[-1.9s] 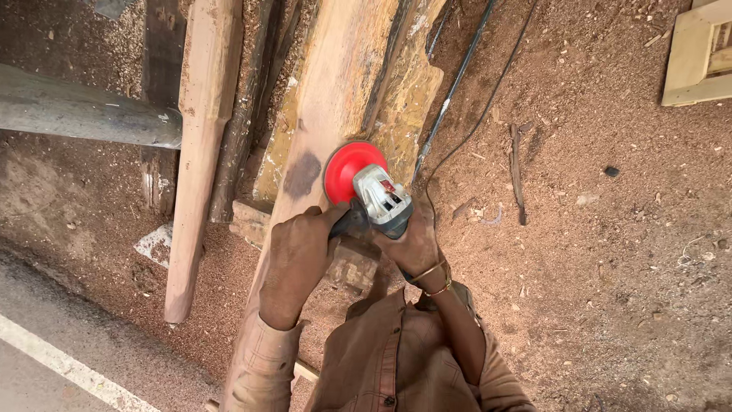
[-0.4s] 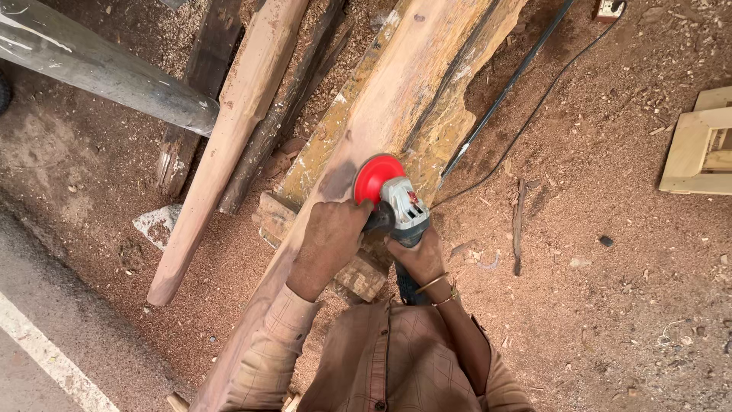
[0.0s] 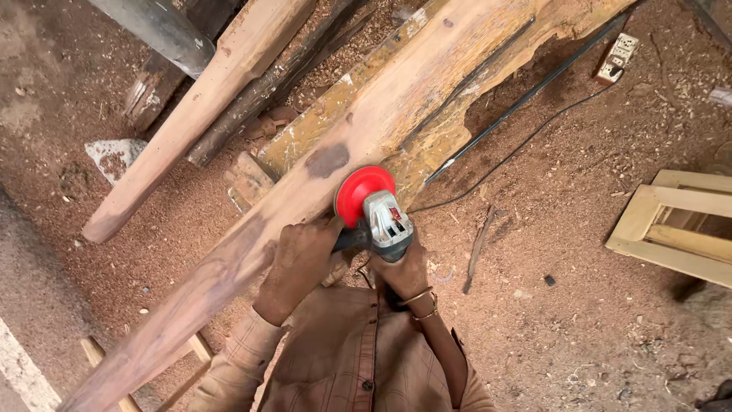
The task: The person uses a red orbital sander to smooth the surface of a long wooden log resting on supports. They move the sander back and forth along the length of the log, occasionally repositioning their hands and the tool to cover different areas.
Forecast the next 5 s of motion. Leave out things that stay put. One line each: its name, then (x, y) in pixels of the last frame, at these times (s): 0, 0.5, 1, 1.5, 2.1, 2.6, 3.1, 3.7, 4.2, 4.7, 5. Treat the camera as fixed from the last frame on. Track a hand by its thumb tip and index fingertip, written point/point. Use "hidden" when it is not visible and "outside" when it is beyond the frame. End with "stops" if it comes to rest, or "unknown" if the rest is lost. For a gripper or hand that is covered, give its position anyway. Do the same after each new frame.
angle sander with red disc: (383, 217) (403, 217) (422, 211) (458, 222) (427, 228) (396, 215) (381, 212) (363, 222) (347, 216) (349, 209) (336, 207)
long tapered wooden log with dark patches: (461, 44) (461, 44) (403, 63) (410, 80) (403, 74) (396, 52) stops
left hand: (344, 252)/(340, 230) (246, 300)/(273, 297) (171, 338)/(186, 320) (169, 337)/(186, 319) (182, 320)/(211, 318) (343, 252)/(338, 225) (328, 240)/(331, 222) (313, 260)/(316, 247) (309, 259)/(305, 238) (302, 250)/(310, 226) (298, 244)/(304, 215)
right hand: (371, 254)/(399, 221) (390, 248)/(412, 220) (400, 244)/(422, 220) (430, 253)/(454, 232) (407, 267)/(436, 244) (398, 252)/(418, 225) (379, 244)/(398, 215) (360, 251)/(383, 223) (354, 243)/(374, 211) (357, 243)/(383, 204) (353, 242)/(376, 205)

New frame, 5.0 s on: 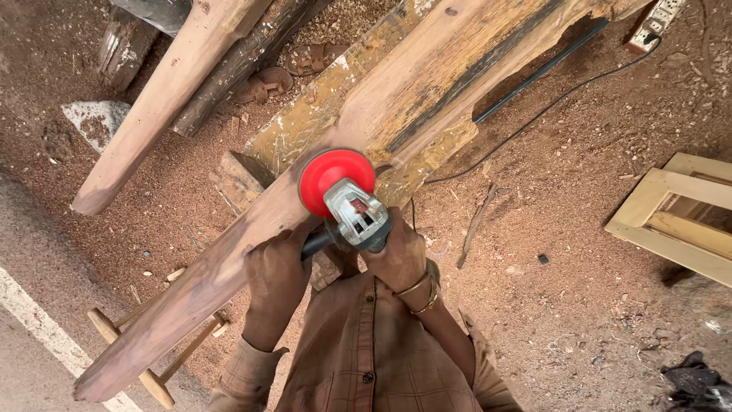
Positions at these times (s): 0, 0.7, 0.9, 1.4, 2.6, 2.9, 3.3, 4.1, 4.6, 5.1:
angle sander with red disc: (353, 209) (403, 174) (390, 185) (409, 183) (490, 148) (444, 162) (482, 150) (336, 235) (420, 179) (403, 206)
left hand: (314, 249)/(321, 219) (344, 200)/(349, 183) (336, 219)/(343, 196) (352, 199)/(360, 191) (429, 187)/(436, 165) (387, 202)/(393, 183) (431, 175)/(436, 168) (314, 283)/(308, 271) (378, 214)/(384, 193) (364, 237)/(362, 221)
right hand: (367, 243)/(394, 208) (398, 213)/(429, 192) (394, 230)/(432, 192) (406, 222)/(438, 188) (473, 186)/(503, 154) (440, 195)/(465, 162) (488, 193)/(511, 142) (366, 256)/(374, 220) (417, 210)/(449, 166) (396, 231)/(423, 202)

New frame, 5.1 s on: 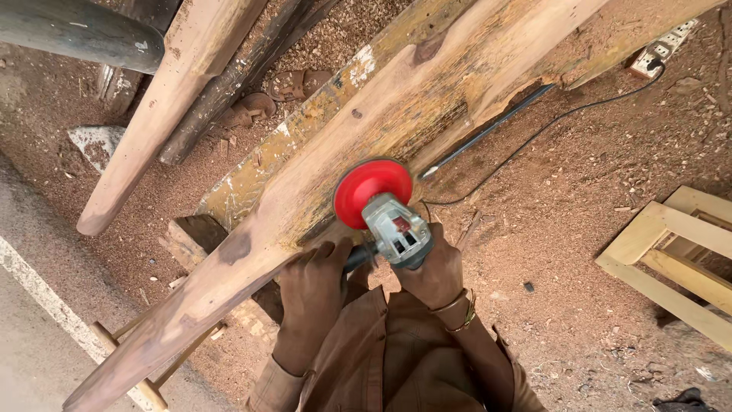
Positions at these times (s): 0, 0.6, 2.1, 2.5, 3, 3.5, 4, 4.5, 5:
angle sander with red disc: (392, 225) (462, 143) (412, 218) (371, 243) (373, 248) (396, 235) (383, 235) (350, 260) (316, 268)
left hand: (349, 260)/(346, 245) (400, 176)/(411, 157) (357, 263)/(358, 250) (334, 294)/(336, 274) (338, 299)/(332, 290) (352, 297)/(350, 271) (332, 280)/(332, 263) (322, 310)/(311, 295) (301, 326)/(284, 316)
right hand: (386, 249)/(416, 219) (447, 177)/(485, 147) (415, 240)/(439, 201) (385, 269)/(398, 231) (391, 274)/(408, 231) (411, 264)/(429, 216) (387, 262)/(401, 232) (358, 279)/(375, 249) (343, 292)/(352, 253)

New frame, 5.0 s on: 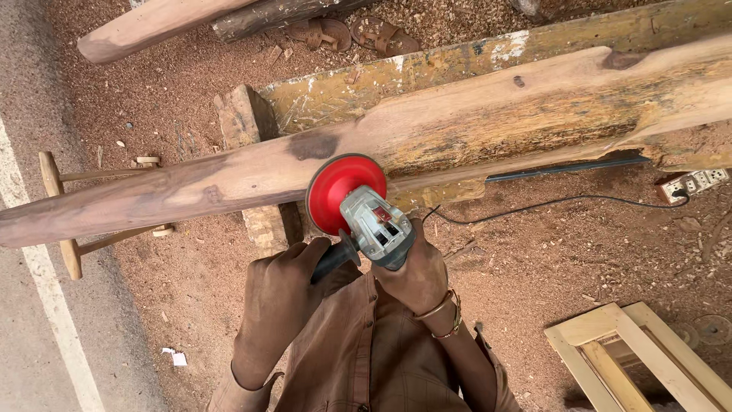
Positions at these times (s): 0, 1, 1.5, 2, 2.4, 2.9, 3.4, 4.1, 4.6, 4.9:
angle sander with red disc: (371, 221) (389, 229) (418, 227) (453, 227) (447, 228) (459, 228) (454, 218) (482, 214) (470, 210) (456, 215)
left hand: (341, 271)/(328, 253) (342, 270)/(342, 244) (363, 254)/(371, 230) (400, 239)/(408, 215) (387, 238)/(394, 228) (416, 224)/(423, 218) (405, 224)/(411, 220) (416, 217)/(424, 197) (405, 219)/(411, 194) (392, 224)/(403, 200)
right hand: (375, 257)/(404, 223) (384, 256)/(423, 231) (407, 247)/(448, 228) (435, 246)/(472, 233) (420, 253)/(460, 235) (423, 243)/(463, 229) (410, 242)/(446, 229) (441, 230)/(476, 223) (449, 246)/(496, 235) (436, 246)/(489, 236)

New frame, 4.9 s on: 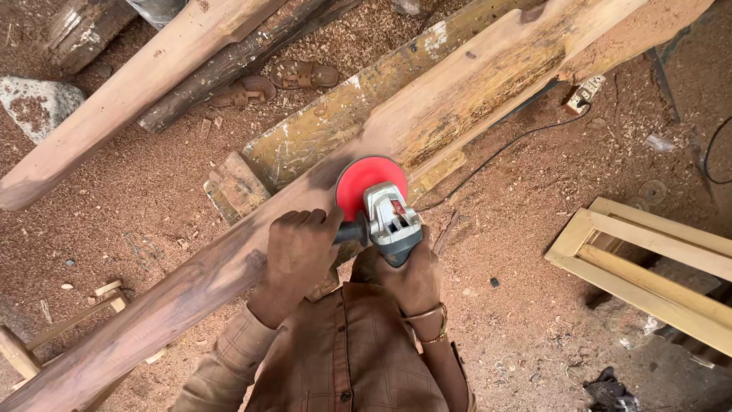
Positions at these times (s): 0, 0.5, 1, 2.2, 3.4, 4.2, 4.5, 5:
angle sander with red disc: (387, 215) (389, 210) (364, 221) (386, 289) (320, 288) (228, 334) (363, 251) (155, 331)
left hand: (335, 247)/(334, 222) (342, 233)/(337, 219) (316, 252)/(309, 241) (345, 314)/(342, 297) (286, 307)/(280, 296) (192, 363)/(194, 353) (327, 242)/(326, 245) (148, 368)/(133, 373)
right hand: (383, 249)/(423, 221) (386, 248)/(419, 220) (368, 260)/(399, 229) (376, 317)/(404, 289) (322, 322)/(349, 284) (246, 374)/(264, 326) (360, 288)/(390, 247) (172, 370)/(187, 350)

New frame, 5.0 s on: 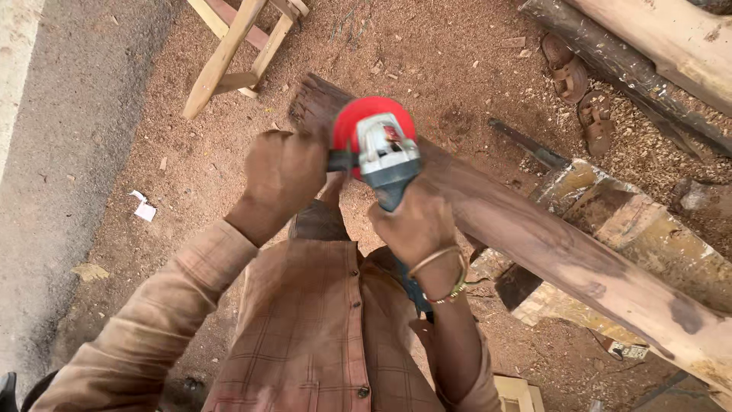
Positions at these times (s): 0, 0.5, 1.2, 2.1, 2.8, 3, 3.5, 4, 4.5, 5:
angle sander with red disc: (383, 149) (564, 268) (382, 158) (525, 244) (479, 262) (565, 289) (428, 188) (549, 285) (403, 181) (447, 167)
left hand: (329, 165)/(310, 152) (503, 248)/(497, 244) (325, 158)/(317, 160) (477, 215)/(467, 212) (430, 241)/(421, 239) (519, 261)/(507, 256) (375, 176)/(367, 171) (502, 252)/(493, 249) (353, 180)/(348, 172) (388, 184)/(382, 169)
right hand: (371, 205)/(399, 203) (527, 312)/(587, 304) (379, 214)/(423, 187) (485, 277)/(534, 265) (444, 292)/(512, 296) (514, 305)/(577, 305) (407, 220)/(454, 212) (499, 285)/(561, 289) (399, 223)/(444, 203) (436, 221)/(477, 195)

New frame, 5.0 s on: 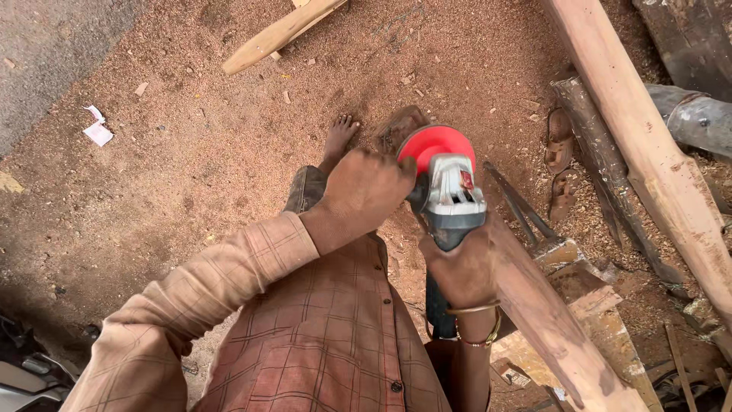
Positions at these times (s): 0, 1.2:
left hand: (396, 192)/(394, 177) (403, 174)/(403, 172)
right hand: (426, 236)/(461, 221) (454, 236)/(467, 214)

